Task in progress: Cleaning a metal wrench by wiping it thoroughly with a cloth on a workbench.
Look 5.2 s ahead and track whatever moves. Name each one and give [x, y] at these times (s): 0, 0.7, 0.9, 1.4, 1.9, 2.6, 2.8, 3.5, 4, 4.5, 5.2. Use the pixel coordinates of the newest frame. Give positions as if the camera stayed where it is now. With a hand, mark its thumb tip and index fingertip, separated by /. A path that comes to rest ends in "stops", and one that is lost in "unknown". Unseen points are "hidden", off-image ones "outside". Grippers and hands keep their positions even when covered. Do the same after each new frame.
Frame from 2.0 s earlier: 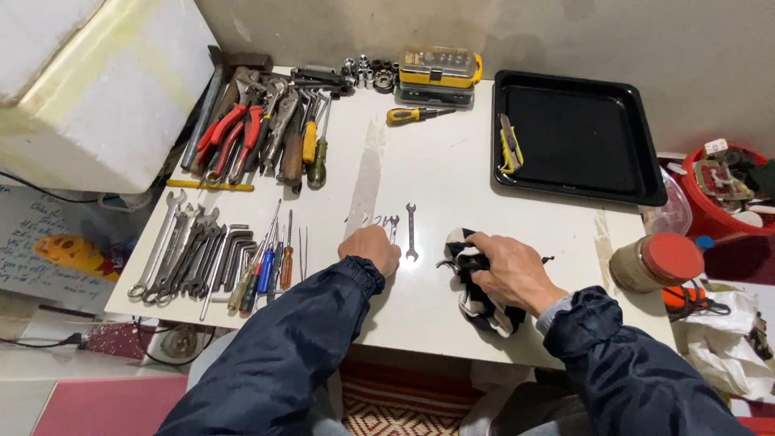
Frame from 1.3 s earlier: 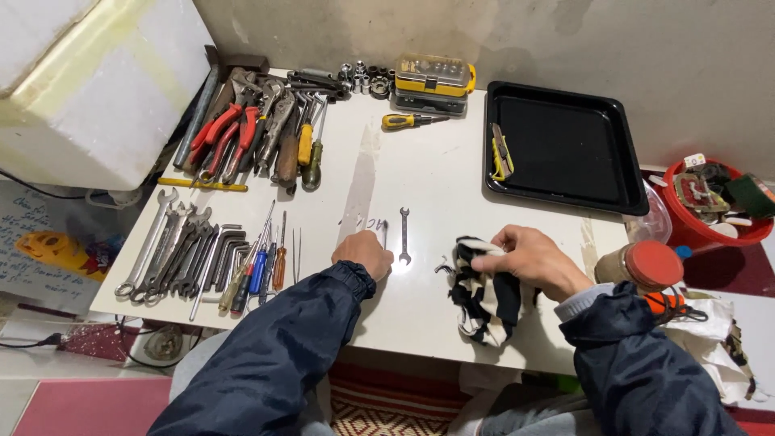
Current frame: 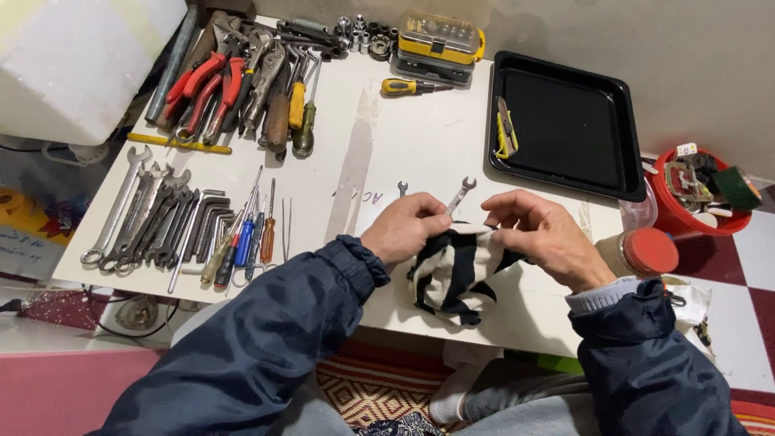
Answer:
small silver wrench: [454, 203] [470, 206] [468, 206] [460, 197] [475, 209] [464, 202] [468, 210] [456, 193] [487, 196] [466, 225] [473, 228]
black and white striped cloth: [458, 271] [453, 276] [457, 261] [483, 225] [494, 231] [529, 202] [498, 255] [497, 244] [481, 235] [490, 227] [497, 235]
left hand: [449, 219]/[446, 216] [471, 219]/[469, 219] [459, 229]/[457, 229] [460, 207]/[458, 205] [474, 232]/[472, 228] [466, 223]/[461, 224] [467, 233]/[464, 231] [460, 217]/[456, 216] [461, 230]/[473, 223] [465, 236]/[470, 225] [468, 236]/[473, 228]
right hand: [490, 243]/[480, 209] [467, 252]/[459, 246] [496, 199]/[489, 192] [512, 185]/[478, 176] [508, 194]/[501, 190] [564, 202]/[574, 144] [537, 286]/[521, 235] [495, 249]/[486, 212] [466, 228]/[477, 210] [489, 191]/[504, 191] [492, 189]/[496, 201]

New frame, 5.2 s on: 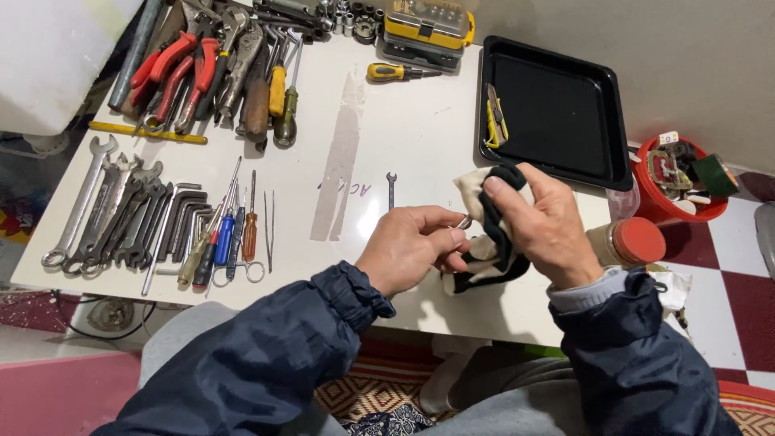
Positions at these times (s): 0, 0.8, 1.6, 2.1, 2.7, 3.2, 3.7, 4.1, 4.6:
black and white striped cloth: [490, 230] [477, 232] [483, 208] [487, 214] [494, 246] [477, 235] [485, 225] [487, 256] [482, 248]
left hand: [460, 232]/[465, 222] [460, 220]/[470, 213] [463, 215]/[474, 214] [458, 213]/[471, 212] [454, 221]/[460, 220] [458, 217]/[460, 244] [451, 221]/[461, 233] [445, 228]/[442, 242] [460, 222]/[465, 240]
right hand: [485, 182]/[490, 195] [469, 179]/[477, 196] [481, 172]/[488, 166] [492, 168]/[488, 175] [520, 150]/[505, 176] [487, 191]/[493, 202] [499, 183]/[495, 180] [472, 213]/[486, 233] [494, 169]/[491, 198]

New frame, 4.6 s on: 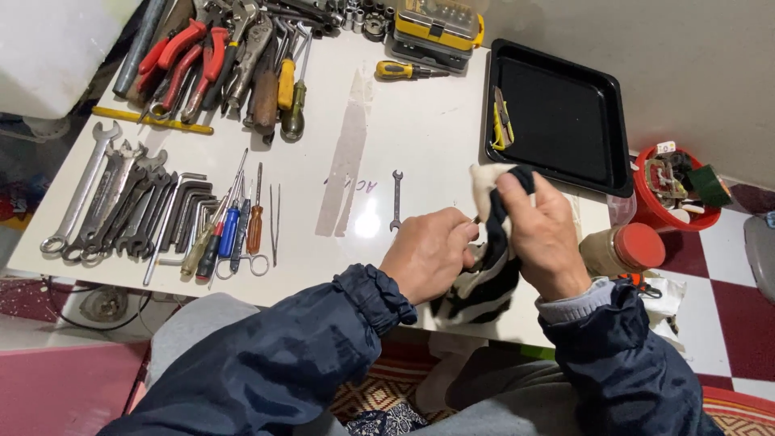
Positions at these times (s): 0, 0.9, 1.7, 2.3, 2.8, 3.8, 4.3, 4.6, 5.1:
small silver wrench: [476, 222] [464, 201] [470, 211] [463, 198] [467, 211] [468, 217] [462, 204] stops
black and white striped cloth: [492, 248] [512, 225] [485, 230] [490, 236] [483, 241] [486, 226] [477, 244] [489, 229] [478, 240]
left hand: [470, 221]/[473, 240] [454, 212]/[468, 228] [463, 216]/[471, 229] [453, 209]/[465, 218] [461, 217]/[472, 214] [466, 226]/[474, 228] [460, 217]/[465, 217] stops
right hand: [506, 170]/[502, 199] [545, 162]/[525, 170] [486, 173]/[491, 173] [485, 186]/[487, 182] [470, 178]/[479, 184] [477, 176]/[487, 164] [464, 181]/[463, 196] [498, 157]/[493, 170] [459, 187]/[469, 196]

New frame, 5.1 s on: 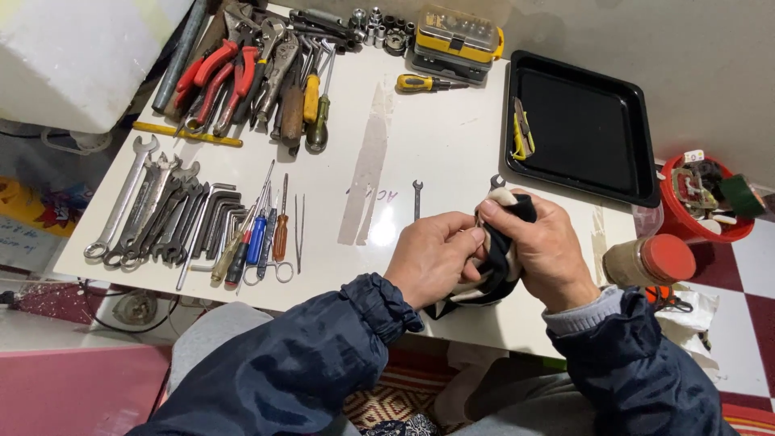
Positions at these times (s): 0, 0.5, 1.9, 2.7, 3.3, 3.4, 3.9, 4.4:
small silver wrench: [481, 214] [486, 215] [473, 218] [466, 205] [477, 218] [479, 218] [477, 213] [479, 224]
black and white striped cloth: [496, 252] [510, 240] [488, 272] [529, 241] [495, 255] [497, 252] [511, 240] [497, 254]
left hand: [477, 230]/[483, 230] [482, 234]/[491, 234] [463, 206]/[467, 200] [448, 216]/[456, 230] [472, 227]/[478, 234] [473, 227]/[479, 234] [464, 229]/[472, 239] [459, 232]/[467, 235]
right hand: [477, 199]/[486, 208] [499, 183]/[512, 191] [481, 241]/[484, 238] [571, 170]/[567, 173] [496, 183]/[497, 200] [502, 177]/[503, 196] [544, 164]/[528, 184] [498, 194]/[510, 216]

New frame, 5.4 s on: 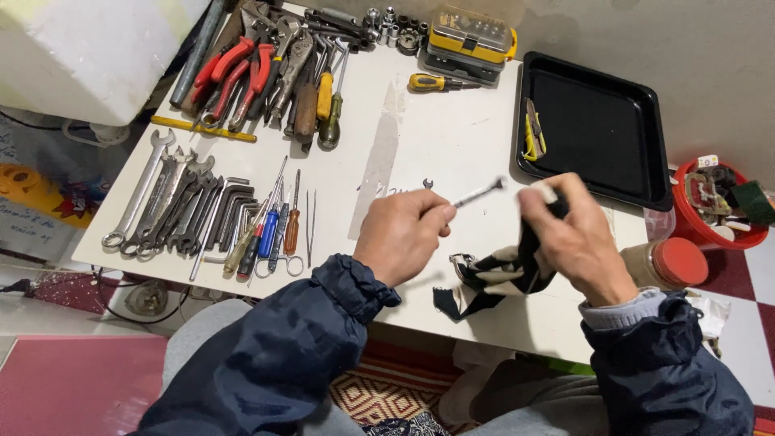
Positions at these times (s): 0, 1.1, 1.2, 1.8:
small silver wrench: [467, 200] [462, 233] [469, 229] [478, 213]
black and white striped cloth: [515, 260] [476, 241] [487, 233] [517, 225]
left hand: [446, 206]/[453, 214] [466, 239]/[473, 235] [468, 244]/[473, 230] [464, 236]/[470, 223]
right hand: [528, 192]/[534, 193] [483, 203]/[485, 186] [494, 193]/[499, 174] [526, 168]/[530, 161]

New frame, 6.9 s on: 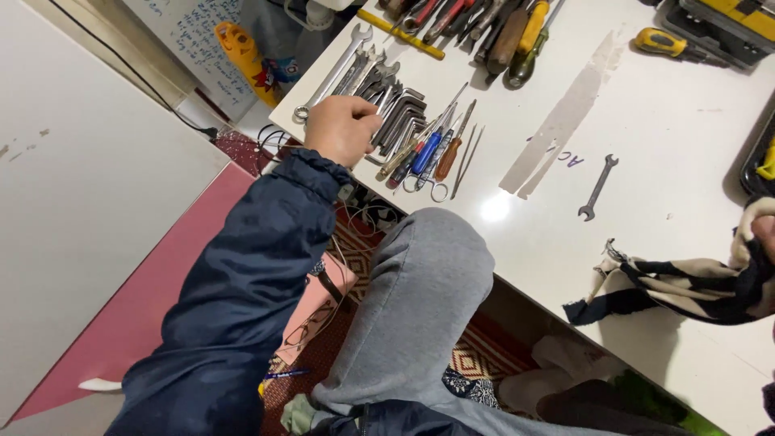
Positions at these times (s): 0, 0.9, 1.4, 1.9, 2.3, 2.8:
black and white striped cloth: hidden [692, 285] [712, 279] [650, 276] [646, 276] [719, 273]
left hand: [374, 119]/[374, 109] [366, 108]/[366, 106] [407, 103]/[397, 106] [568, 126]/[555, 125] [615, 155]/[595, 160] [600, 210]/[578, 209]

